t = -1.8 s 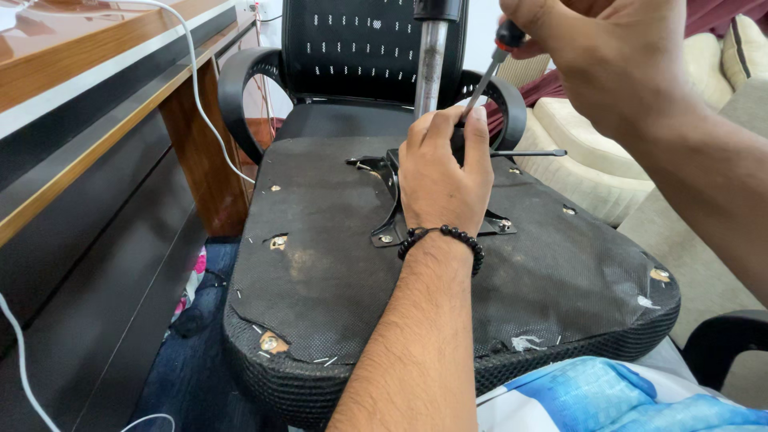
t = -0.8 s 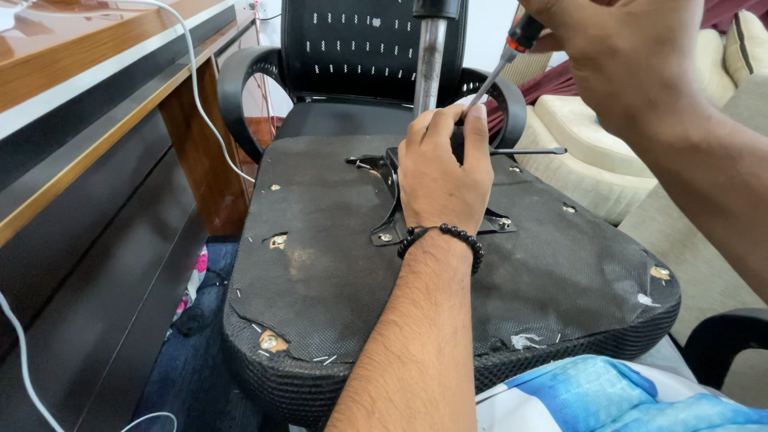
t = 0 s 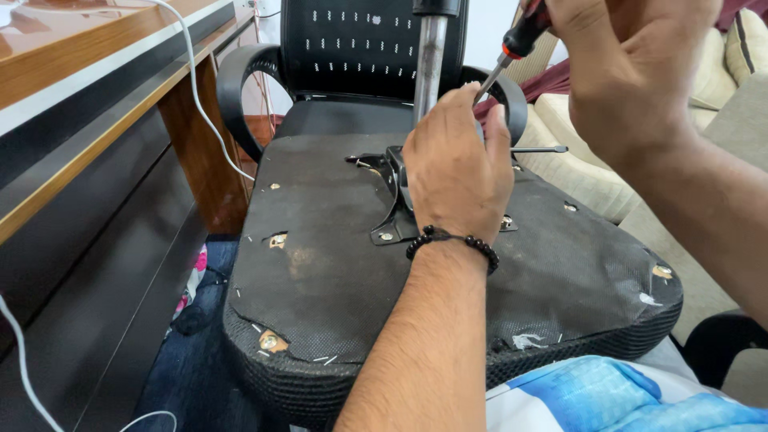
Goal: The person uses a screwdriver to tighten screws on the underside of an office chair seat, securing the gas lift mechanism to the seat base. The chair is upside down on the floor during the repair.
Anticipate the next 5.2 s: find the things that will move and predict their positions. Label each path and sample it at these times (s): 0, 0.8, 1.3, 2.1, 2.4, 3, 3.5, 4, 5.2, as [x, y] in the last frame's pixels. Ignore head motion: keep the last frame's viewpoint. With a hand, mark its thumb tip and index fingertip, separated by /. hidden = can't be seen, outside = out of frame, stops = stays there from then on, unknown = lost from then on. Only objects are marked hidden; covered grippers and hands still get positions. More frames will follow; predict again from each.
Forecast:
red and black screwdriver: [523, 36] [620, 184] [593, 215] [585, 245] [588, 246] [568, 231] [575, 218] [575, 216] [574, 231]
left hand: [504, 114]/[475, 86] [543, 152]/[521, 133] [536, 237]/[496, 216] [466, 255]/[442, 227] [466, 246]/[452, 227] [493, 243]/[490, 241] [494, 238]/[488, 237] [509, 240]/[497, 240] [510, 242]/[493, 240]
right hand: [542, 4]/[539, 25] [575, 168]/[546, 146] [556, 192]/[539, 210] [531, 247]/[535, 217] [536, 243]/[565, 247] [556, 252]/[567, 226] [615, 221]/[675, 160] [634, 218]/[641, 179] [601, 237]/[606, 181]

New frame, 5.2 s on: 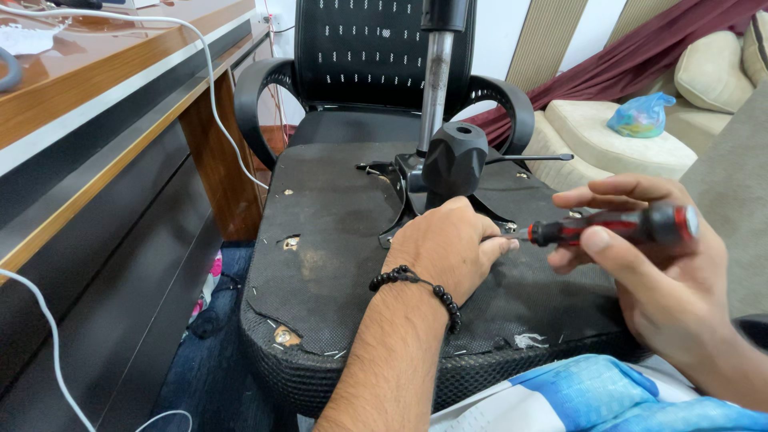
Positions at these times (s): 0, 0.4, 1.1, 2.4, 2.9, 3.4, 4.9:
red and black screwdriver: [574, 230] [574, 222] [570, 216] [567, 216] [553, 194] [540, 204] [558, 203]
left hand: [515, 242]/[499, 241] [512, 242]/[495, 240] [512, 241]/[495, 236] [508, 235]/[500, 238] [503, 228]/[500, 233] [506, 231]/[504, 229] [512, 232]/[503, 232]
right hand: [599, 235]/[603, 183] [590, 217]/[618, 188] [600, 228]/[599, 188] [595, 238]/[598, 179] [576, 209]/[569, 155] [560, 228]/[549, 182] [548, 214]/[541, 196]

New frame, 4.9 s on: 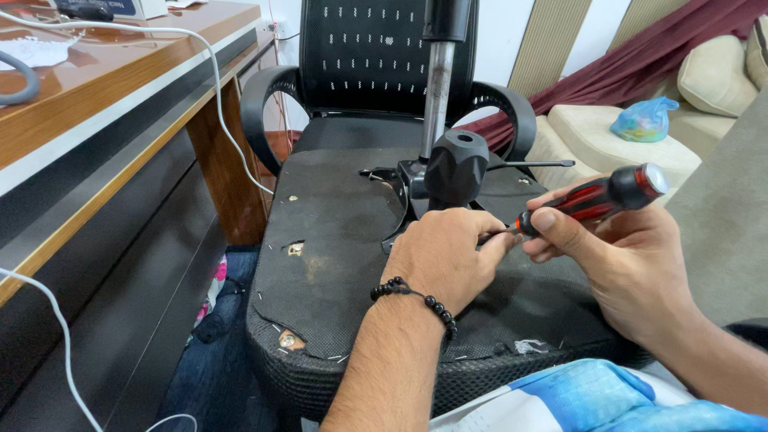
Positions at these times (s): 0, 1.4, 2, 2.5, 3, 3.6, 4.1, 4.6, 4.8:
red and black screwdriver: [557, 210] [552, 209] [553, 209] [555, 209] [561, 218] [559, 217] [557, 213] [551, 213] [572, 226]
right hand: [547, 221]/[540, 203] [561, 228]/[546, 184] [553, 217]/[540, 193] [552, 218]/[548, 190] [538, 228]/[536, 208] [559, 228]/[554, 196] [570, 227]/[557, 189] [556, 232]/[548, 199] [544, 220]/[571, 205]

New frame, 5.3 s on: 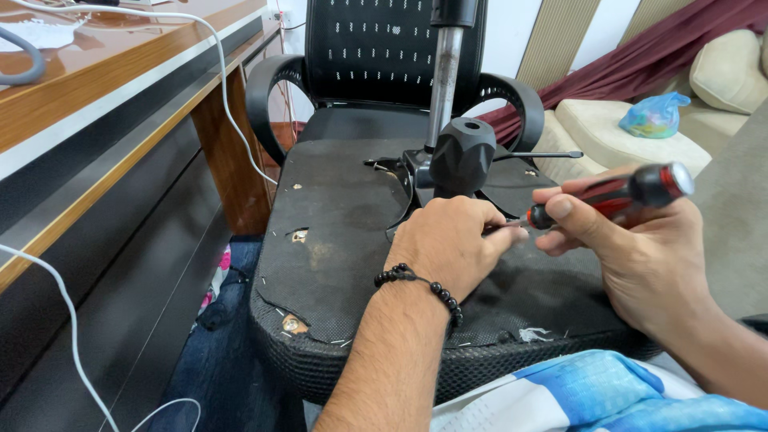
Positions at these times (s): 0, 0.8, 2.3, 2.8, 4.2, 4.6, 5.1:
red and black screwdriver: [574, 206] [564, 199] [557, 200] [564, 203] stops
left hand: [523, 238]/[502, 239] [518, 228]/[505, 237] [516, 235]/[496, 235] [516, 231]/[505, 234] [510, 227]/[508, 228] stops
right hand: [564, 203]/[561, 188] [576, 220]/[560, 183] [560, 212]/[552, 184] [559, 213]/[552, 186] [556, 212]/[549, 172] [561, 206]/[549, 179] [562, 215]/[549, 177]

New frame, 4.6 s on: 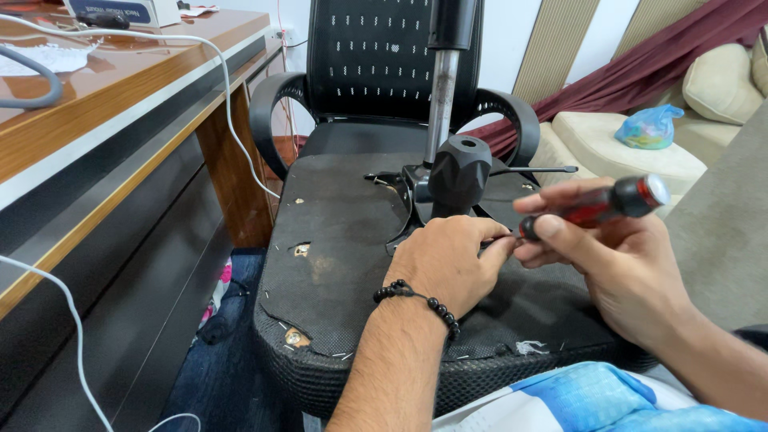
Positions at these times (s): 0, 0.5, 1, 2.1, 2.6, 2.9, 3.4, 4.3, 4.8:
red and black screwdriver: [562, 218] [560, 217] [548, 208] [563, 225] [564, 225] [563, 225] [565, 233] [550, 219] [554, 227]
right hand: [555, 220]/[544, 192] [556, 229]/[543, 191] [561, 229]/[546, 194] [546, 228]/[553, 213] [555, 231]/[551, 200] [552, 230]/[551, 208] [541, 235]/[555, 213] [553, 241]/[540, 198] [557, 253]/[536, 208]

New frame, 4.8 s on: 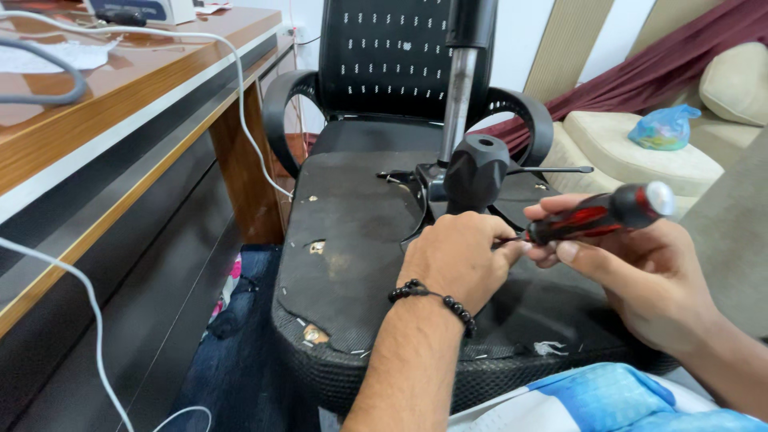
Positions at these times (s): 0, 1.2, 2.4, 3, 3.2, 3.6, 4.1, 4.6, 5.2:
red and black screwdriver: [569, 226] [576, 222] [577, 220] [564, 213] [573, 226] [573, 215] [573, 218] [568, 220] [558, 209]
right hand: [572, 251]/[551, 206] [564, 231]/[550, 210] [566, 227]/[559, 190] [567, 232]/[561, 204] [559, 226]/[555, 201] [563, 216]/[558, 203] [584, 227]/[573, 188] [531, 206]/[537, 199] [548, 222]/[537, 203]

